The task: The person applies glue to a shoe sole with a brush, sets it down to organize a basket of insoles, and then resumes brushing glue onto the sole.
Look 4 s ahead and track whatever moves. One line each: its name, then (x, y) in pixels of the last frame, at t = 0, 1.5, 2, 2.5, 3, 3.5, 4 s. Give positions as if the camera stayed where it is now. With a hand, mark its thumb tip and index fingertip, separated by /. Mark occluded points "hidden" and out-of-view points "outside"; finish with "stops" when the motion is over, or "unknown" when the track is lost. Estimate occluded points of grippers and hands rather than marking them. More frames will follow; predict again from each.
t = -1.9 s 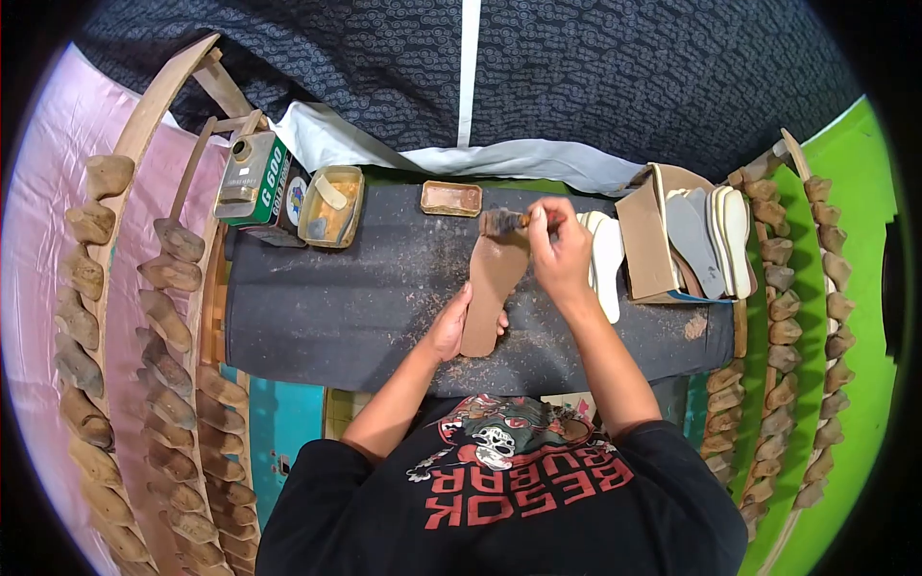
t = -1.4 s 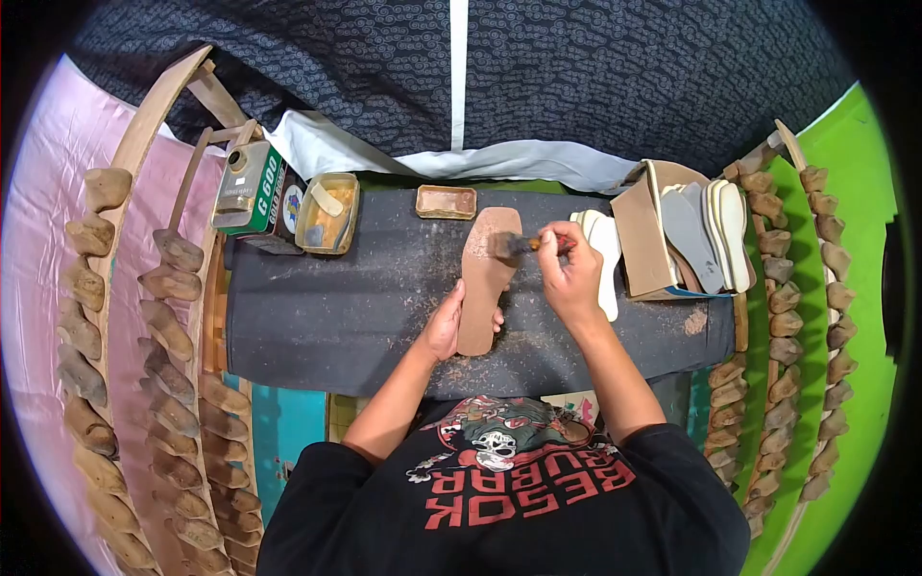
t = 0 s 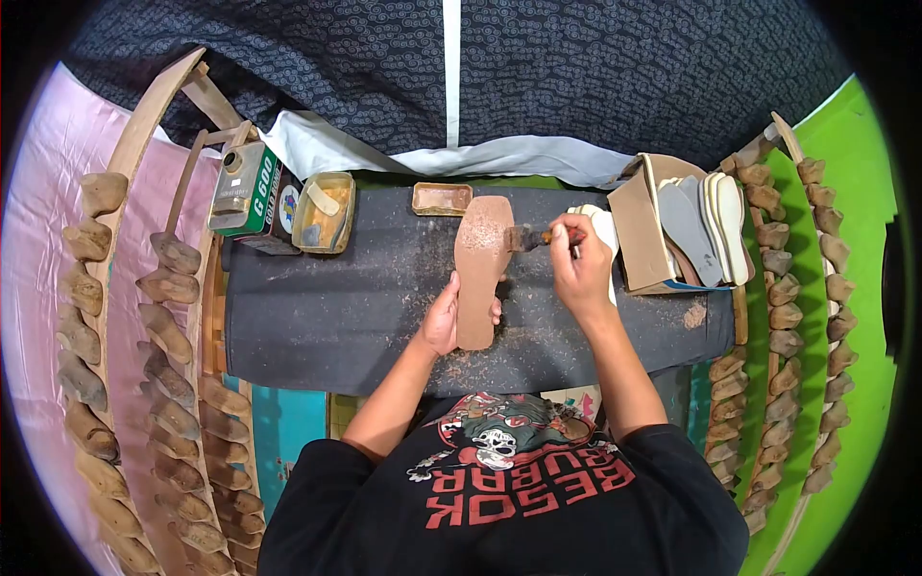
brown shoe sole: (480, 271) (435, 293) (439, 285) (467, 257) (478, 253) (484, 258) (487, 261)
glue brush with red-orange handle: (542, 238) (460, 191) (486, 185) (493, 254) (519, 262) (543, 243) (539, 254)
left hand: (454, 271)/(497, 279) (409, 298)/(454, 295) (411, 289)/(451, 281) (438, 261)/(477, 258) (446, 253)/(484, 249) (454, 258)/(495, 260) (458, 261)/(496, 263)
right hand: (553, 233)/(557, 230) (449, 178)/(460, 178) (494, 166)/(499, 170) (506, 246)/(508, 240) (522, 263)/(528, 254) (560, 236)/(560, 232) (549, 255)/(554, 247)

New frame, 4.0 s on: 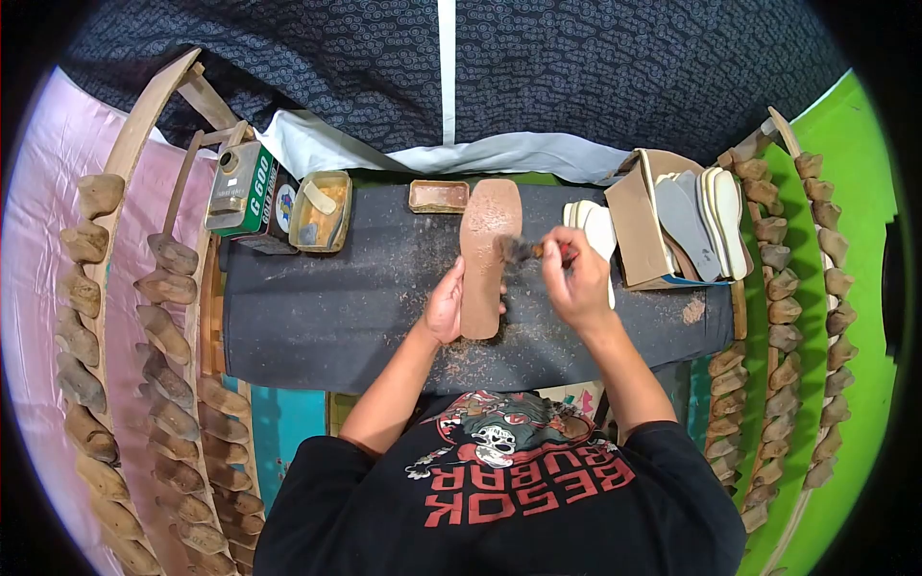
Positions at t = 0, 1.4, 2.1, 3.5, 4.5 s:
brown shoe sole: (484, 258) (492, 266) (486, 259) (440, 271) (412, 270)
glue brush with red-orange handle: (536, 249) (514, 224) (505, 253) (487, 177) (459, 184)
left hand: (455, 258)/(493, 260) (465, 264)/(504, 269) (458, 259)/(497, 263) (417, 274)/(451, 261) (389, 274)/(420, 257)
right hand: (546, 250)/(551, 242) (526, 218)/(529, 213) (514, 250)/(520, 245) (499, 167)/(497, 169) (450, 174)/(462, 174)

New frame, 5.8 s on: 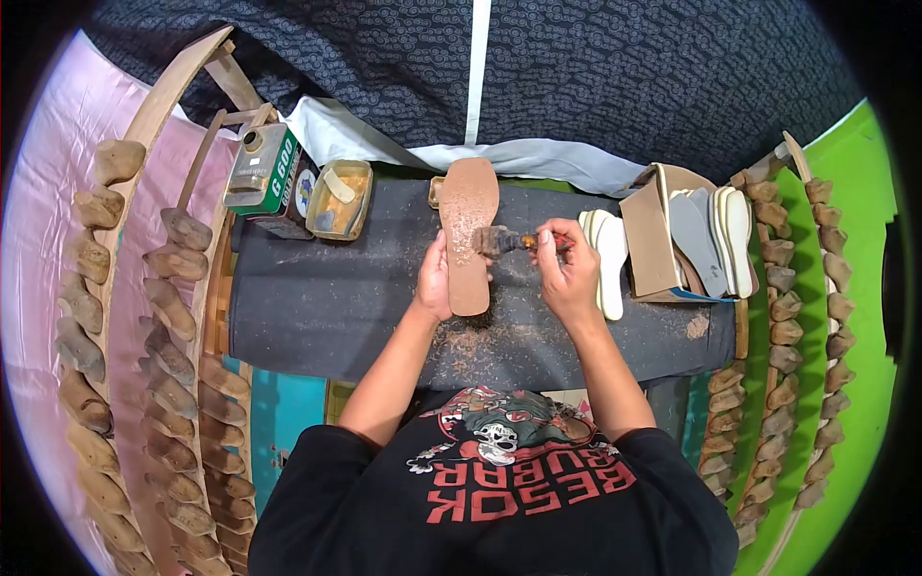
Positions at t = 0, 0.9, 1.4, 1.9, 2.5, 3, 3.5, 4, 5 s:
brown shoe sole: (467, 236) (492, 233) (500, 238) (500, 241) (493, 242) (493, 243) (494, 243) (473, 268) (432, 270)
glue brush with red-orange handle: (521, 240) (528, 239) (529, 235) (525, 242) (517, 284) (519, 289) (535, 275) (531, 171) (479, 180)
left hand: (444, 235)/(480, 230) (466, 229)/(505, 230) (471, 235)/(510, 236) (470, 235)/(508, 235) (465, 234)/(504, 232) (468, 237)/(506, 234) (467, 237)/(503, 232) (448, 263)/(484, 259) (408, 273)/(440, 262)
right hand: (540, 235)/(540, 233) (548, 234)/(550, 230) (544, 232)/(547, 228) (536, 239)/(541, 237) (526, 277)/(529, 274) (527, 281)/(531, 276) (547, 267)/(550, 264) (545, 168)/(545, 166) (477, 168)/(490, 169)

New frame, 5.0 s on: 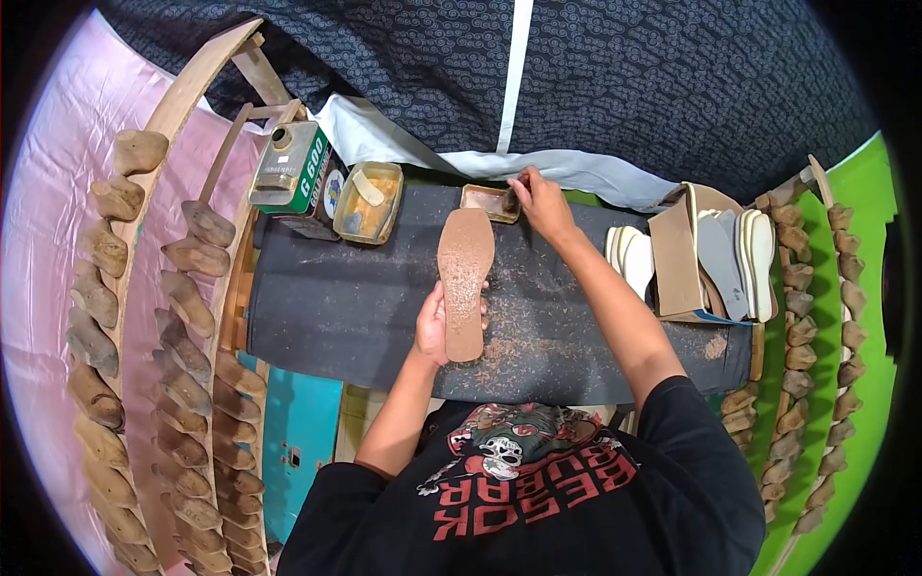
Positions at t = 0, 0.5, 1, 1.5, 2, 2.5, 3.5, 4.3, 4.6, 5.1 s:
brown shoe sole: (464, 282) (463, 281) (499, 233) (531, 225) (532, 223) (542, 229) stops
glue brush with red-orange handle: (514, 192) (524, 190) (558, 264) (576, 294) (580, 301) (576, 299) (571, 302) (584, 264) (576, 302) (582, 283)
left hand: (439, 283)/(472, 274) (438, 280)/(471, 269) (472, 227)/(509, 220) (502, 214)/(542, 208) (503, 212)/(546, 209) (518, 213)/(560, 216) (511, 216)/(553, 219) (520, 219)/(561, 220) (510, 211)/(550, 207) (517, 215)/(557, 213)
right hand: (513, 179)/(525, 181) (523, 179)/(535, 179) (593, 247)/(586, 247) (595, 283)/(597, 281) (600, 286)/(605, 284) (587, 290)/(593, 288) (584, 287)/(590, 284) (602, 257)/(609, 253) (593, 290)/(598, 289) (599, 281)/(608, 276)

